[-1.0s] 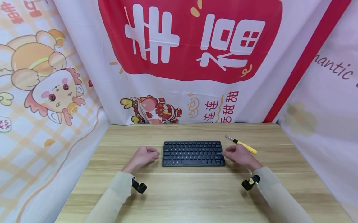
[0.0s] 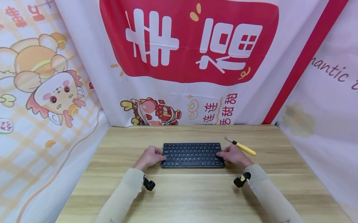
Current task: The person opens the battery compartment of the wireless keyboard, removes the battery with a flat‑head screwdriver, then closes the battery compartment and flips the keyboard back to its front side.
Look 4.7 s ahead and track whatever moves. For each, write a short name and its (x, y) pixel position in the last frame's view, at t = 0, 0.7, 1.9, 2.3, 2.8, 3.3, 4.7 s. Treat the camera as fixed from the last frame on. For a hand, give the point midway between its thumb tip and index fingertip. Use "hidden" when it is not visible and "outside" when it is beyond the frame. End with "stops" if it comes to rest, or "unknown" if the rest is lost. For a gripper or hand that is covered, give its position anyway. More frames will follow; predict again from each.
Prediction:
black wireless keyboard: (192, 155) (193, 155) (189, 152) (186, 147) (186, 137) (181, 127) (188, 140)
left hand: (163, 156) (166, 152) (197, 156) (193, 150) (190, 134) (173, 122) (155, 135)
right hand: (216, 155) (216, 154) (214, 148) (213, 142) (213, 144) (202, 152) (211, 144)

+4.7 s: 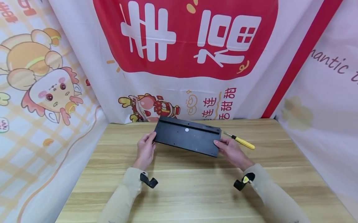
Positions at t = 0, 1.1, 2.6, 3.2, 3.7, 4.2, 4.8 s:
black wireless keyboard: (187, 136) (188, 152) stops
small black battery cover: (211, 129) (206, 141) (207, 143) stops
left hand: (154, 131) (156, 157) (158, 151) (163, 144) stops
right hand: (210, 139) (213, 152) (215, 151) (218, 147) (206, 143) (202, 143) (202, 144)

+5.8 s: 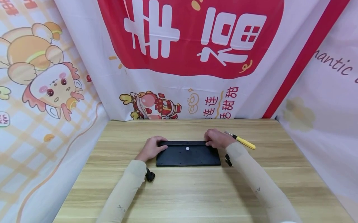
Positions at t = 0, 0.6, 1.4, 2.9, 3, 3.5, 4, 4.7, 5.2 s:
small black battery cover: (205, 142) (205, 142) (205, 142) (206, 141) (206, 140) (207, 135) stops
right hand: (203, 143) (203, 143) (203, 144) (206, 140) (206, 139) (207, 134) (207, 135) (224, 133) (237, 139)

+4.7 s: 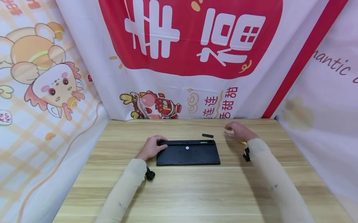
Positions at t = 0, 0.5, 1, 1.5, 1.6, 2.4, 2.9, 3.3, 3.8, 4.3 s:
yellow-handled screwdriver: (242, 142) (242, 142) (237, 138) (236, 135) (235, 136) (222, 136) (220, 135) (216, 134) (211, 130) (215, 132)
right hand: (223, 132) (237, 139) (235, 141) (236, 138) (234, 138) (219, 138) (218, 138) (217, 137) (211, 135) (215, 135)

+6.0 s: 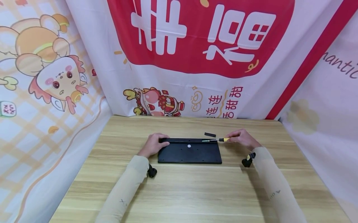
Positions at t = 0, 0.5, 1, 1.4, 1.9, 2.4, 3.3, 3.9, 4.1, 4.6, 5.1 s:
yellow-handled screwdriver: (226, 139) (226, 140) (232, 136) (234, 136) (235, 137) (235, 140) (238, 142) stops
right hand: (223, 139) (223, 139) (228, 136) (230, 136) (230, 138) (230, 140) (220, 135) (206, 141) stops

